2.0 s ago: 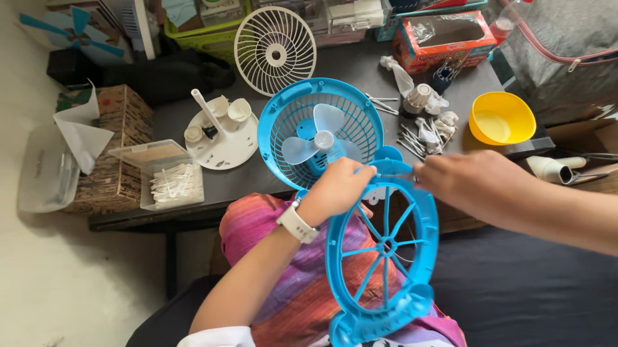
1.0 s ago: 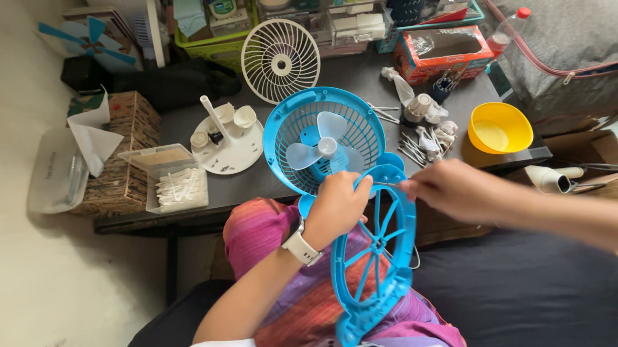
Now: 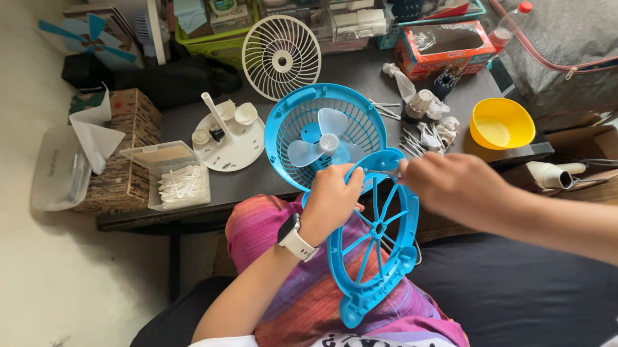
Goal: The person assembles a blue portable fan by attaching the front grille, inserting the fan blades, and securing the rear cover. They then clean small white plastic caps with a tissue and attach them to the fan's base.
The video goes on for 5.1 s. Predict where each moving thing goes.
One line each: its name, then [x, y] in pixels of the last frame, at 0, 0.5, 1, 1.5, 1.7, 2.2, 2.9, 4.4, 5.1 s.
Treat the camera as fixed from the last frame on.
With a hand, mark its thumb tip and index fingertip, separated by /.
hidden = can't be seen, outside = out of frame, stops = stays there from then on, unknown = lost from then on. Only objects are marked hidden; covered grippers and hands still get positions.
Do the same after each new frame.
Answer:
blue cartoon-face front grille: [378, 229] [375, 231] [371, 241] [371, 240] [370, 241] [371, 244] [371, 244] [366, 244] [363, 243]
orange and green screwdriver: [400, 173] [402, 189] [412, 192] [404, 189] [404, 190] [399, 194] [400, 194] [406, 187] [432, 192]
left hand: [362, 168]/[363, 182] [363, 177]/[363, 182] [364, 197]/[364, 188] [365, 196]/[364, 185] [364, 196]/[363, 186] [364, 202]/[362, 190] [357, 203]/[354, 193] [353, 205]/[355, 194] [342, 201]/[345, 186]
right hand: [402, 187]/[411, 172] [401, 183]/[401, 202] [427, 209]/[417, 184] [423, 209]/[410, 186] [423, 211]/[411, 187] [425, 199]/[399, 182] [404, 192]/[400, 209] [428, 196]/[404, 177] [434, 181]/[440, 208]

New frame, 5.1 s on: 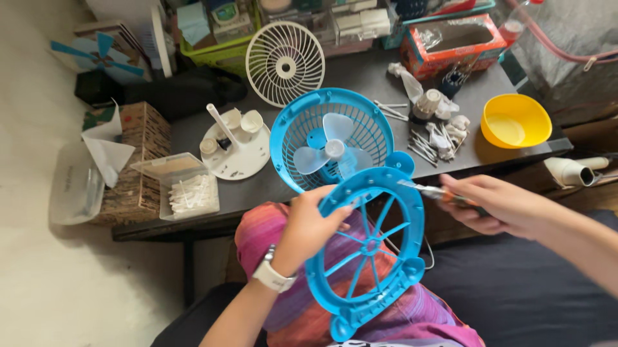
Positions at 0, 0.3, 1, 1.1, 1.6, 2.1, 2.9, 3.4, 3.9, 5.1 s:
blue cartoon-face front grille: [370, 247] [404, 217] [491, 242] [468, 236] [424, 237] [514, 153] [378, 10] [368, 30] [357, 32] [357, 32]
orange and green screwdriver: [440, 194] [451, 248] [592, 262] [580, 257] [529, 233] outside outside [423, 9] hidden [351, 123]
left hand: [348, 204]/[351, 190] [346, 171]/[354, 162] [402, 180]/[396, 157] [391, 192]/[400, 183] [350, 184]/[371, 188] [320, 115]/[332, 115] [235, 92]/[231, 83] [268, 120]/[266, 116] [267, 118]/[267, 113] [328, 167]/[324, 166]
right hand: [442, 182]/[449, 210] [428, 277]/[436, 250] [610, 267]/[578, 241] [571, 242]/[541, 223] [489, 245]/[503, 241] [582, 178]/[602, 199] [425, 3]/[436, 5] [408, 25]/[416, 26] [432, 11]/[449, 10] [354, 142]/[358, 130]

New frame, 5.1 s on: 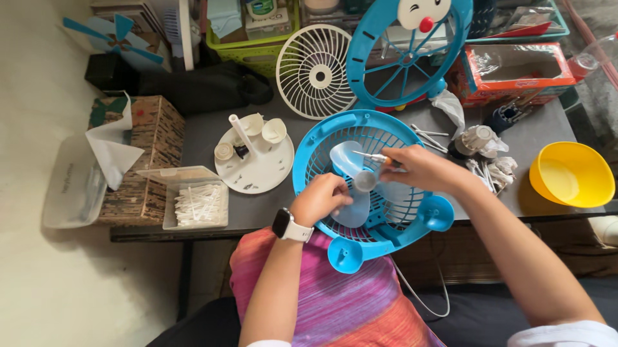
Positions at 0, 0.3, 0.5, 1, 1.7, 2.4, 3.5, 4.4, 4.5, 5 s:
blue cartoon-face front grille: [407, 56] [407, 56] [407, 56] [407, 56] [407, 56] [407, 56] [407, 56] [409, 52] [409, 52] outside
orange and green screwdriver: [383, 160] [405, 155] [408, 170] [406, 167] [452, 183] [440, 185] stops
left hand: [349, 201]/[345, 199] [328, 181]/[339, 173] [298, 154]/[311, 140] [281, 146]/[289, 134] [308, 147]/[306, 142] [304, 146]/[301, 134] [472, 293]/[436, 227] [267, 226]/[267, 203] [267, 224]/[264, 198] [254, 210]/[255, 190]
right hand: [384, 180]/[389, 167] [405, 172]/[410, 161] [415, 181]/[409, 166] [413, 188]/[404, 169] [448, 192]/[452, 188] [445, 172]/[439, 167] [496, 266]/[437, 198] [450, 37]/outside [447, 28]/outside outside

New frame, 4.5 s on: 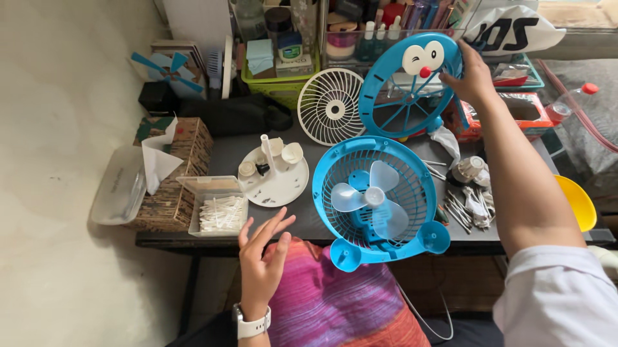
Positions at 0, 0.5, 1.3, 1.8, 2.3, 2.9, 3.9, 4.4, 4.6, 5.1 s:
blue cartoon-face front grille: [409, 94] [436, 52] [390, 197] [381, 199] [377, 199] [376, 198] [378, 191] [367, 202] stops
left hand: [287, 233]/[286, 210] [277, 219]/[278, 202] [360, 295]/[326, 254] [359, 286]/[325, 250] [353, 280]/[331, 252] [355, 278]/[334, 248] [348, 269]/[332, 240] [332, 292]/[316, 255] [330, 298]/[311, 258] [332, 295]/[310, 261]
right hand: [441, 77]/[464, 40] [491, 30]/[505, 7] [413, 158]/[410, 142] [405, 158]/[404, 143] [402, 158]/[403, 143] [399, 159]/[401, 141] [440, 256]/[446, 224] [433, 258]/[441, 226] [434, 258]/[442, 226] [433, 263]/[444, 230]

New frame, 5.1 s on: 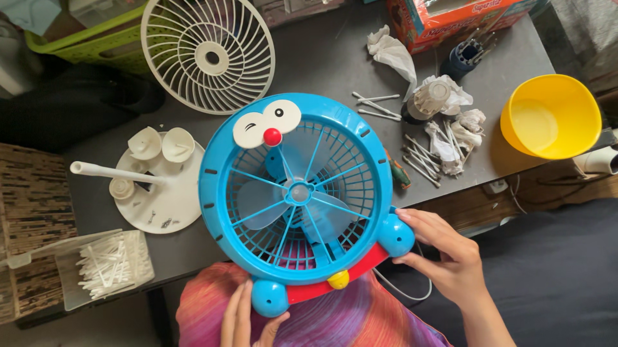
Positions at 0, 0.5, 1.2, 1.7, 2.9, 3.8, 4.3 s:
blue cartoon-face front grille: [299, 193] [300, 188] [300, 193] [311, 187] [313, 179] [309, 175] [319, 161]
blue fan body with rear cage: [299, 195] [299, 195] [299, 195] [299, 195] [306, 199] [309, 188] [318, 172]
left hand: [284, 312]/[245, 284] [285, 308]/[246, 279] [287, 316]/[249, 289] [287, 323]/[250, 296] [280, 309]/[265, 293] [238, 244]/[231, 234] [185, 215]/[169, 205]
right hand: [395, 263]/[403, 217] [396, 259]/[405, 213] [396, 258]/[402, 211] [399, 256]/[404, 211] [412, 231]/[397, 206] [415, 223]/[397, 205] [422, 216]/[402, 207]

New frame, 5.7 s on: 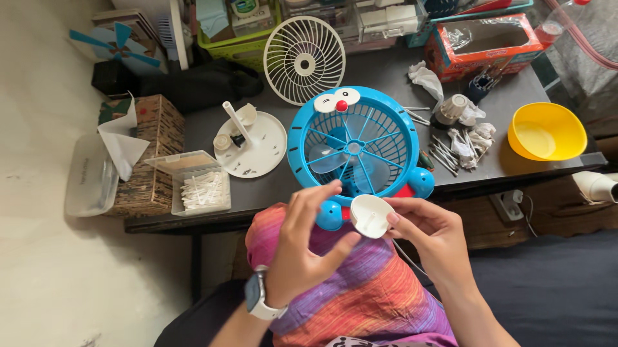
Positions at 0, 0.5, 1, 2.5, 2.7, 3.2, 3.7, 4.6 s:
small white plastic cap: [371, 215] [347, 231] [222, 253] [434, 225] [403, 214] [388, 220] [381, 220] [376, 217]
white tissue: [132, 142] [132, 142] [132, 142] [526, 253] [539, 241] [585, 136] [540, 129] [571, 114]
left hand: [352, 234]/[342, 193] [305, 231]/[341, 221] [172, 278]/[200, 254] [445, 195]/[498, 214] [418, 188]/[464, 194] [406, 191]/[453, 196] [396, 191]/[442, 191] [386, 194]/[432, 191]
right hand: [392, 216]/[385, 202] [356, 237]/[351, 219] [240, 220]/[237, 210] [523, 249]/[535, 232] [541, 228]/[547, 206] [584, 136]/[591, 120] [539, 137]/[535, 125] [554, 110]/[552, 122]

